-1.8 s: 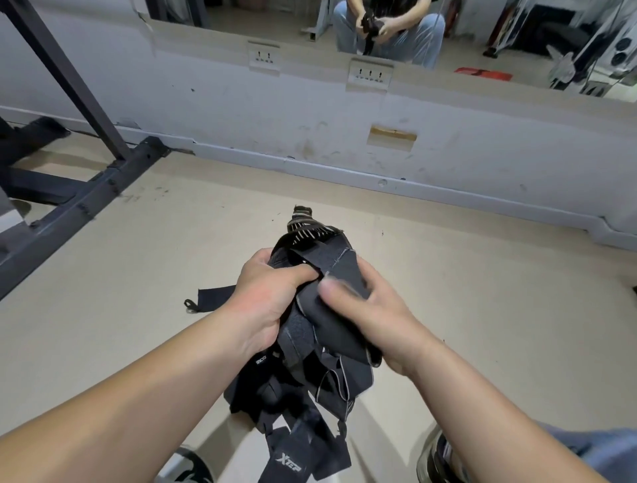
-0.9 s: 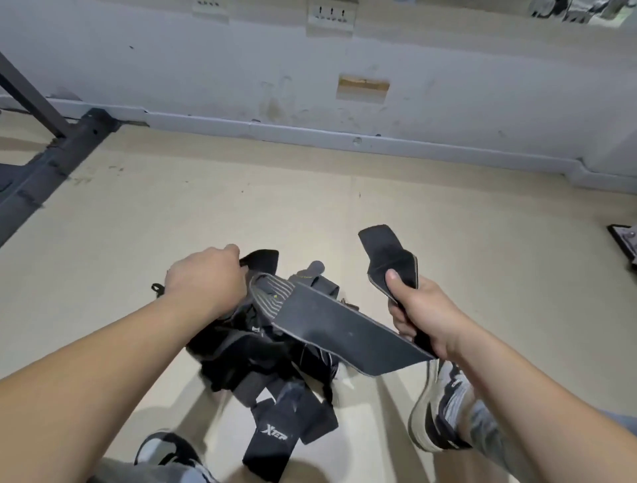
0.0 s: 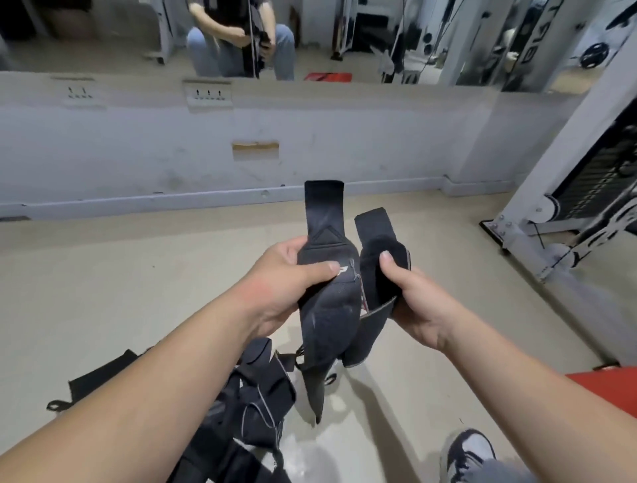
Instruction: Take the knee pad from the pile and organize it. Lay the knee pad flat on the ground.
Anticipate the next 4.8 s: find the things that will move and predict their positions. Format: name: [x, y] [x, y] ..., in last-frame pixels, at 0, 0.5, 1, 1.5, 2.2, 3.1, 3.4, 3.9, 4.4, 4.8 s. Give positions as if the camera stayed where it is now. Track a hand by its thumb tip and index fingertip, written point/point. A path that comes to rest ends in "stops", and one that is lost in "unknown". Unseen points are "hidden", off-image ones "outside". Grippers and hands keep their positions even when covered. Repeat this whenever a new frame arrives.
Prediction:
black wrap with gray piping and striped end: [373, 319] [408, 306] [411, 294] [414, 320] [423, 350] [382, 322] [376, 333] [369, 328] stops
black XTEP wrap: [326, 324] [358, 314] [353, 316] [356, 330] [374, 354] [334, 348] [336, 360] stops
black wrap with gray piping and striped end: [261, 408] [261, 408] [261, 408] [261, 408] [261, 408] [261, 408] [261, 408] [261, 422] [208, 419] [285, 377]
left hand: [335, 274]/[339, 260] [363, 255]/[378, 249] [347, 245]/[365, 239] [356, 259]/[370, 260] [367, 291]/[372, 290] [334, 339]/[336, 337] [344, 393]/[341, 376] [268, 410]/[258, 404] [202, 407]/[195, 414] [279, 392]/[273, 387]
right hand: [376, 255]/[358, 264] [433, 201]/[408, 221] [408, 241]/[405, 229] [430, 264]/[426, 240] [416, 271]/[411, 274] [379, 364]/[383, 362] [383, 394]/[383, 393] [290, 396]/[293, 388] [240, 391]/[241, 398] [265, 333]/[258, 345]

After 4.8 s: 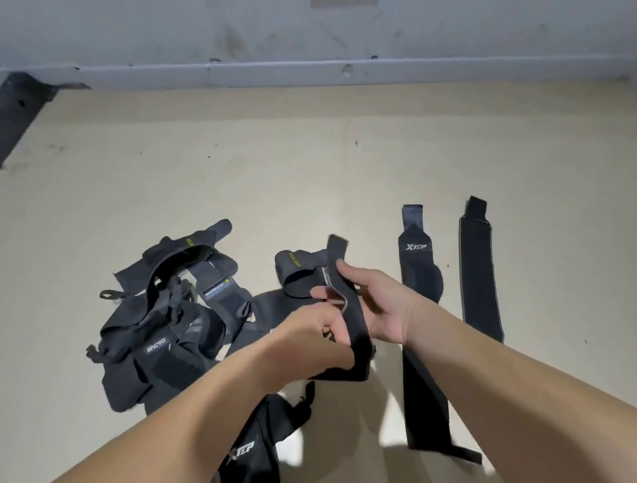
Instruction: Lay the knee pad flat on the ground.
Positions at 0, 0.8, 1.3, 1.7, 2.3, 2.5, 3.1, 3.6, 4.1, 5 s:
black wrap with gray piping and striped end: [353, 324] [372, 343] [461, 317] [485, 324] [499, 335] [483, 307] [453, 279] [484, 315] [481, 300] [479, 305]
left hand: [348, 359]/[341, 354] [398, 345]/[368, 330] [487, 311]/[496, 316] [492, 359]/[490, 362] [492, 396]/[480, 412] [451, 378]/[454, 385] [466, 324]/[471, 327] [469, 370]/[478, 374] [481, 332]/[479, 320] [474, 358]/[476, 327]
right hand: [335, 269]/[323, 284] [402, 286]/[381, 277] [485, 275]/[473, 254] [523, 262]/[513, 242] [548, 278]/[549, 263] [552, 240]/[546, 221] [520, 268]/[508, 248] [527, 260]/[509, 227] [498, 251]/[491, 226] [486, 253]/[489, 254]

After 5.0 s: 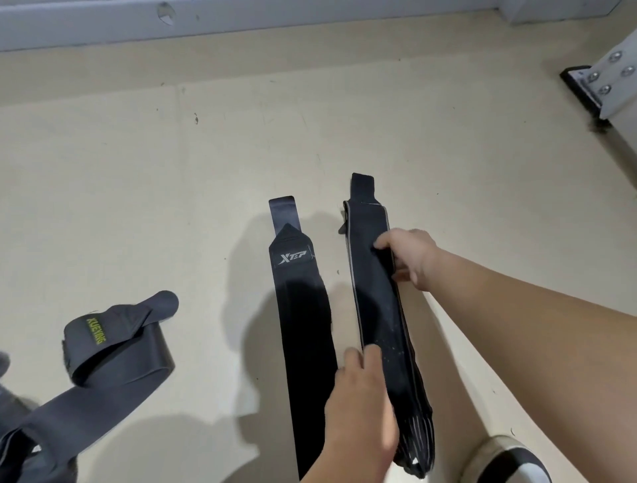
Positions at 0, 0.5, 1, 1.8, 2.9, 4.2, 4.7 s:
black XTEP wrap: [306, 344] [306, 344] [306, 344] [306, 344] [314, 356] [307, 376] [307, 376]
black wrap with gray piping and striped end: [380, 319] [384, 296] [384, 304] [387, 320] [358, 327] stops
dark XUEYING wrap with yellow lettering: [119, 364] [119, 364] [119, 364] [119, 364] [119, 364] [155, 351] [87, 450]
left hand: [381, 402]/[378, 355] [387, 369]/[377, 351] [390, 380]/[381, 351] [396, 446]/[380, 401] [276, 440]/[287, 417] [110, 354]/[97, 344] [104, 415]/[55, 453]
right hand: [378, 248]/[383, 246] [372, 205]/[374, 195] [372, 258]/[397, 253] [423, 407]/[424, 412] [316, 392]/[317, 391] [153, 299]/[143, 305] [64, 273]/[79, 311]

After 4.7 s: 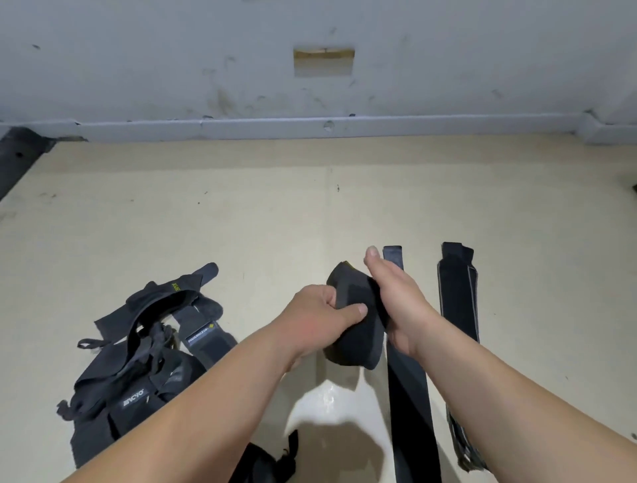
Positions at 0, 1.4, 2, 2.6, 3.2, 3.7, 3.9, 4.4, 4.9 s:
dark XUEYING wrap with yellow lettering: [355, 319] [330, 326] [322, 336] hidden hidden hidden hidden hidden hidden
black wrap with white label and yellow diamond: [211, 344] [211, 344] [211, 344] [208, 359] [208, 313] [291, 348] [303, 374] [309, 385] [327, 378]
left hand: [362, 307]/[346, 315] [322, 282]/[309, 260] [331, 372]/[325, 351] [213, 380]/[190, 384] [185, 292]/[191, 279] [284, 317]/[292, 305] [299, 366]/[314, 345] [316, 377]/[332, 374] [310, 378]/[300, 360]
right hand: [365, 248]/[351, 267] [342, 346]/[349, 349] [352, 379]/[346, 377] [246, 373]/[240, 382] [280, 349]/[275, 354] [320, 272]/[305, 247] [315, 302]/[298, 244] [308, 299]/[294, 279] [329, 395]/[324, 392]

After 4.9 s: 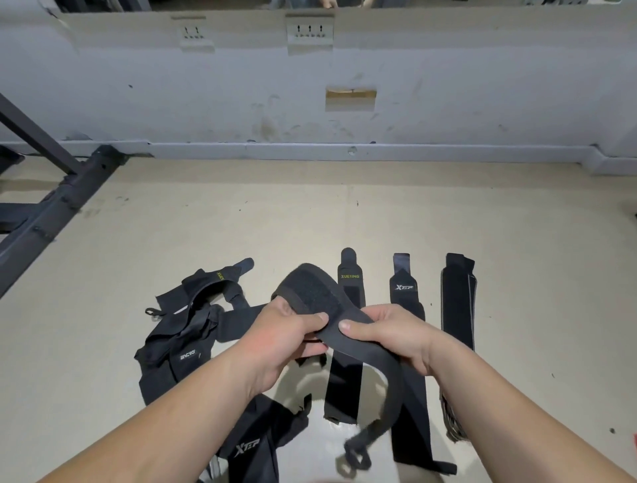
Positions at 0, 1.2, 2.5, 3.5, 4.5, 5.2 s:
black wrap with white label and yellow diamond: [338, 324] [333, 356] [328, 338] [326, 347] [323, 367] [323, 367]
dark XUEYING wrap with yellow lettering: hidden hidden [257, 310] [249, 320] [252, 263] [251, 269]
left hand: [327, 317]/[321, 309] [324, 293]/[327, 288] [326, 298]/[332, 286] [273, 360]/[283, 340] [230, 212]/[240, 206] [249, 218]/[256, 231]
right hand: [339, 328]/[336, 331] [337, 364]/[321, 363] [356, 350]/[353, 336] [337, 368]/[338, 378] [265, 228]/[255, 241] [268, 173]/[237, 212]

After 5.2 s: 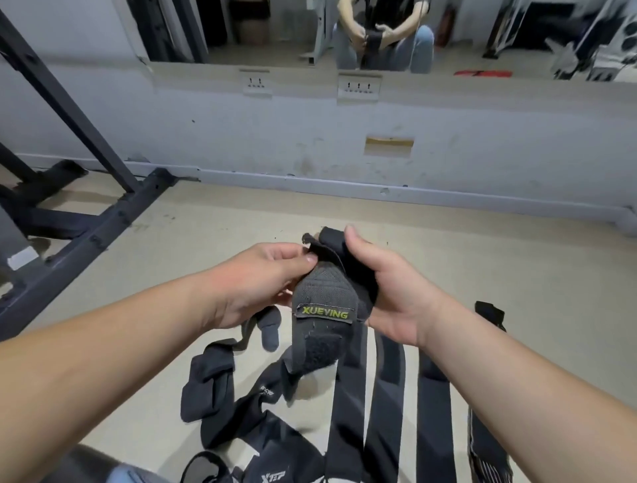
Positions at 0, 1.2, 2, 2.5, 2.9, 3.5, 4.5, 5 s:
dark XUEYING wrap with yellow lettering: [330, 309] [322, 360] [399, 364] [404, 352] [394, 361] [388, 371] [383, 356] [383, 356]
plain dark gray wrap: hidden hidden hidden hidden [315, 354] [315, 354] [311, 357] [346, 314]
left hand: [325, 262]/[329, 273] [345, 277]/[342, 295] [372, 304]/[375, 297] [386, 311]/[388, 304] [369, 336]/[374, 337] [384, 429]/[379, 436] [322, 351]/[307, 354] [319, 297]/[341, 297]
right hand: [347, 226]/[310, 254] [312, 380]/[304, 365] [394, 371]/[388, 389] [403, 402]/[400, 398] [401, 390]/[398, 378] [403, 392]/[401, 389] [329, 366]/[329, 361] [358, 287]/[347, 289]

